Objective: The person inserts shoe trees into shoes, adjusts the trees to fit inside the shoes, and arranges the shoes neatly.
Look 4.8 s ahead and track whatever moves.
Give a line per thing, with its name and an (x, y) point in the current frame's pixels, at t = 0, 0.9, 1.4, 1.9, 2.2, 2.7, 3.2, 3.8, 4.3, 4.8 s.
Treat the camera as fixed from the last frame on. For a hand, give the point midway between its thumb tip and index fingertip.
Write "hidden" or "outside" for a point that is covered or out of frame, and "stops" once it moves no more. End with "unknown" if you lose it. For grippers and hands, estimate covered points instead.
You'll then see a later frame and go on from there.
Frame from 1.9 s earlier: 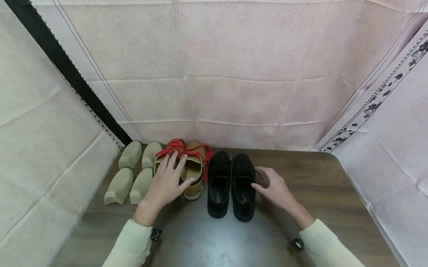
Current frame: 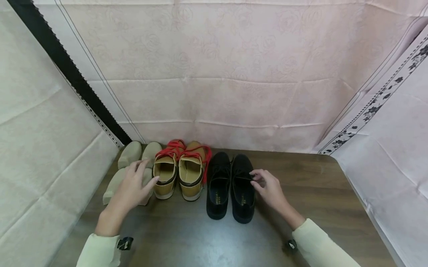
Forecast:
beige shoe tree: (144, 186) (144, 186) (144, 186) (144, 186) (144, 186) (144, 183) (141, 177) (137, 167) (142, 156) (152, 152)
left hand: (152, 168) (139, 179) (139, 187) (139, 189) (139, 189) (137, 186) (130, 181) (124, 171) (127, 163) (137, 158)

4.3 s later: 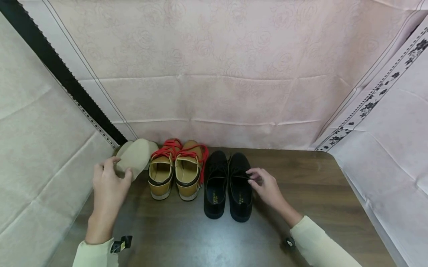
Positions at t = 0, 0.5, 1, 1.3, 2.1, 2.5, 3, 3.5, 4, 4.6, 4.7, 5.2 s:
beige shoe tree: (135, 158) (144, 153) (160, 155) (171, 155) (192, 161) (202, 167) (214, 177) (222, 184) (228, 189) (233, 191) (233, 191) (239, 191)
left hand: (121, 164) (132, 159) (147, 159) (158, 158) (179, 162) (191, 166) (205, 172) (216, 178) (223, 182) (232, 185) (234, 184) (240, 185)

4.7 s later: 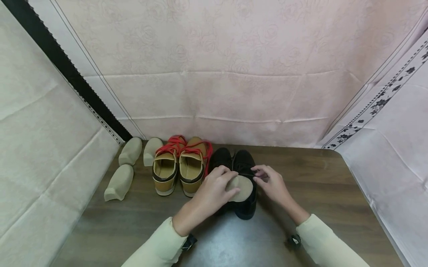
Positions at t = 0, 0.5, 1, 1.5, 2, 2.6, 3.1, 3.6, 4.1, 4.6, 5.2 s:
beige shoe tree: (237, 188) (243, 189) (246, 189) (246, 188) (246, 189) (247, 190) (247, 189) (248, 188) stops
left hand: (238, 182) (244, 183) (248, 184) (249, 182) (249, 185) (249, 186) (250, 183) (249, 182) (246, 177) stops

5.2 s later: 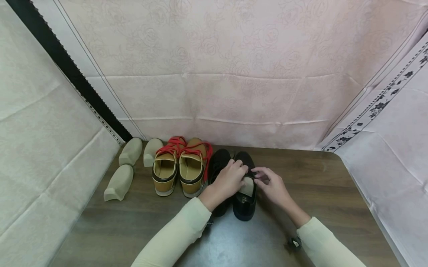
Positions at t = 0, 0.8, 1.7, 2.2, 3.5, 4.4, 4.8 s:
left hand: (245, 178) (246, 176) (248, 174) (248, 174) (234, 170) (217, 178) (215, 182)
right hand: (252, 175) (252, 175) (253, 175) (253, 175) (253, 197) (243, 207) (243, 208)

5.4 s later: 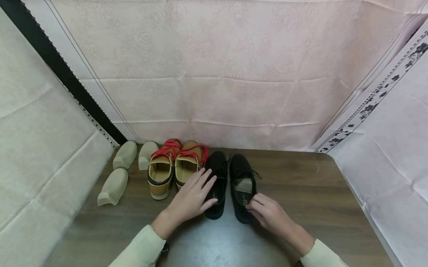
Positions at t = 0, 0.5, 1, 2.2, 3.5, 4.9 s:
beige shoe tree: (243, 185) (251, 186) (259, 186) (282, 183) (307, 180) (324, 175)
black lace-up shoe: (243, 188) (250, 188) (258, 188) (281, 185) (305, 182) (320, 177)
left hand: (215, 188) (225, 188) (232, 187) (251, 187) unknown
right hand: (246, 209) (254, 209) (263, 208) (286, 204) (310, 199) (329, 192)

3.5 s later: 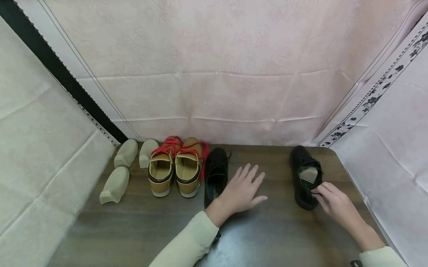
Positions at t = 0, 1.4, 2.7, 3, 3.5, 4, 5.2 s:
beige shoe tree: (308, 175) (325, 170) stops
black lace-up shoe: (306, 177) (322, 172) stops
right hand: (312, 194) (330, 187) (327, 184) (312, 181) (285, 178) (258, 173) (223, 171)

